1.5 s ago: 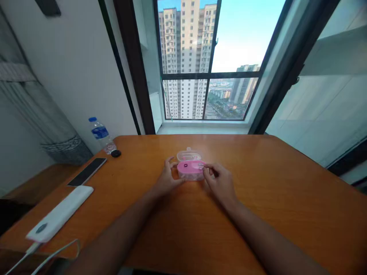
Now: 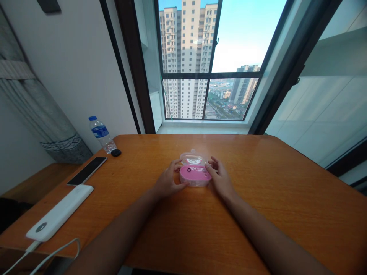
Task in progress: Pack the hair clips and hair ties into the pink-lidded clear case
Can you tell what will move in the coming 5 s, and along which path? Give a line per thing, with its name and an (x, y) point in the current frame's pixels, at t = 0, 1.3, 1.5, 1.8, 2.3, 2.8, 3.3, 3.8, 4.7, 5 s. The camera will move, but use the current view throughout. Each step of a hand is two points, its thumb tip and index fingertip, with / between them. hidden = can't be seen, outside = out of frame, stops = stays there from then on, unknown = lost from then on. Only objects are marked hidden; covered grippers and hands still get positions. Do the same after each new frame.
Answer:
clear plastic case with hinged lid: (195, 174) (193, 173) (193, 172) (193, 172) (192, 172) (191, 171) (192, 170) (232, 157) (237, 158) (237, 158)
pink oval tray: (195, 173) (193, 170) (193, 169) (193, 170) (192, 169) (191, 169) (192, 168) (232, 155) (237, 155) (237, 155)
left hand: (188, 184)/(183, 160) (185, 180)/(186, 161) (185, 180)/(186, 161) (186, 181)/(187, 162) (186, 180)/(186, 161) (186, 180)/(186, 161) (184, 178)/(181, 156) (178, 174)/(179, 165) (182, 179)/(181, 167) (182, 179)/(181, 167)
right hand: (207, 164)/(211, 156) (198, 178)/(195, 169) (195, 183)/(195, 168) (192, 183)/(196, 167) (191, 180)/(195, 169) (192, 179)/(196, 169) (196, 178)/(195, 166) (230, 160)/(235, 152) (196, 183)/(194, 169) (196, 183)/(195, 169)

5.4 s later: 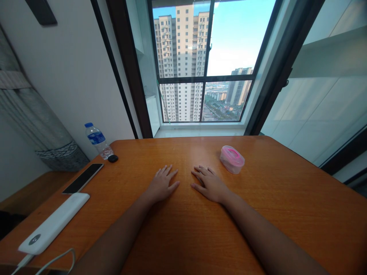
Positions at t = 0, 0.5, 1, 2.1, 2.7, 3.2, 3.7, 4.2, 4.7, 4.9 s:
clear plastic case with hinged lid: (232, 160) (232, 160) (232, 160) (231, 158) (200, 163) (185, 176) stops
pink oval tray: (232, 157) (232, 157) (232, 157) (231, 156) (200, 159) (185, 173) stops
left hand: (179, 183)/(178, 171) (179, 183)/(178, 171) (179, 183)/(178, 171) (179, 183)/(178, 171) (179, 182)/(175, 168) (183, 187)/(177, 162) (187, 192)/(182, 167) stops

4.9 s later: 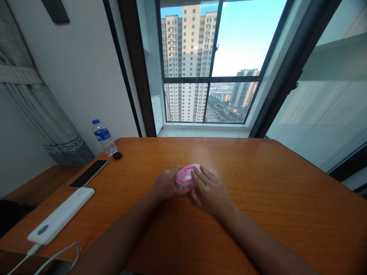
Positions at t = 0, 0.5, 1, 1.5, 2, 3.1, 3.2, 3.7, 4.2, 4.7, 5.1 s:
clear plastic case with hinged lid: (188, 177) (191, 178) (192, 175) (193, 174) (193, 173) (199, 169) stops
pink oval tray: (188, 175) (191, 177) (193, 175) (193, 172) (189, 176) (171, 167) (172, 169) (183, 178) (185, 178) (190, 180) (177, 170)
small dark hair tie: hidden (185, 175) (186, 173) (186, 171) (182, 174) (165, 162) (166, 163) (181, 173) (190, 188) (190, 190) (190, 191)
left hand: (189, 190)/(186, 169) (188, 191)/(184, 167) (189, 188)/(178, 157) (188, 188)/(185, 163) (187, 186)/(184, 167) (167, 167)/(168, 157) (168, 168)/(169, 158) (185, 182)/(182, 163) (188, 184)/(185, 162) (192, 189)/(193, 168) (177, 170)/(178, 159)
right hand: (196, 189)/(190, 172) (198, 180)/(196, 166) (197, 181)/(200, 161) (197, 179)/(199, 162) (194, 186)/(197, 165) (192, 184)/(189, 181) (192, 185)/(188, 180) (198, 192)/(187, 181) (197, 191)/(187, 182) (196, 194)/(185, 183) (191, 187)/(188, 185)

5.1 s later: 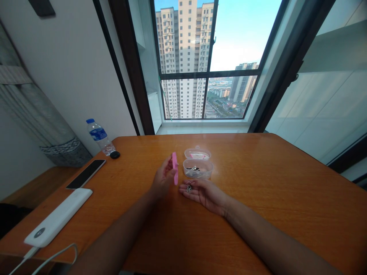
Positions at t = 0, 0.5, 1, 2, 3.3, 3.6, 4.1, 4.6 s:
pink oval tray: (175, 168) (161, 161) (164, 164) (159, 163) stops
left hand: (175, 168)/(176, 156) (166, 162)/(153, 152) (161, 161)/(159, 158) (181, 178)/(190, 185) (161, 171)/(158, 175) (160, 174)/(160, 174) (157, 177)/(160, 175) (155, 167)/(157, 169)
right hand: (190, 184)/(187, 182) (188, 188)/(186, 185) (188, 184)/(185, 180) (184, 193)/(177, 181) (192, 187)/(183, 180) (192, 186)/(183, 180) (195, 185)/(185, 179) (211, 169)/(204, 164)

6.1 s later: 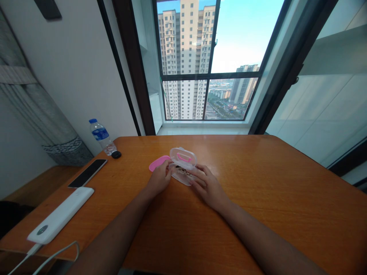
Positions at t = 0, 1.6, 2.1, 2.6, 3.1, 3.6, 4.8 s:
clear plastic case with hinged lid: (183, 170) hidden (170, 165) (177, 163) (181, 163) stops
bunch of metal hair clips: (182, 172) hidden (163, 180) stops
right hand: (193, 182)/(187, 170) (193, 184)/(185, 175) (193, 186)/(187, 169) (193, 186)/(192, 163) (195, 182)/(194, 163) (195, 183)/(195, 164) (201, 194)/(195, 202)

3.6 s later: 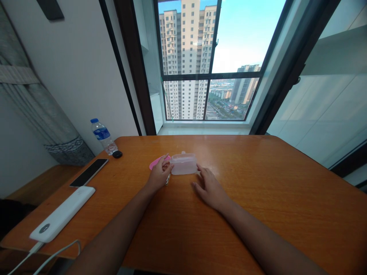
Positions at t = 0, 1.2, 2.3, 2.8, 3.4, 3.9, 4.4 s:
left hand: (174, 165)/(169, 155) (156, 165)/(156, 159) (158, 164)/(158, 160) (145, 166)/(151, 161) (152, 161)/(157, 159) (171, 166)/(175, 157) (162, 165)/(170, 160)
right hand: (196, 183)/(195, 164) (201, 194)/(196, 202) (201, 195)/(194, 202) (201, 195)/(194, 201) (200, 195)/(193, 201) (199, 194)/(191, 200) (199, 189)/(190, 192)

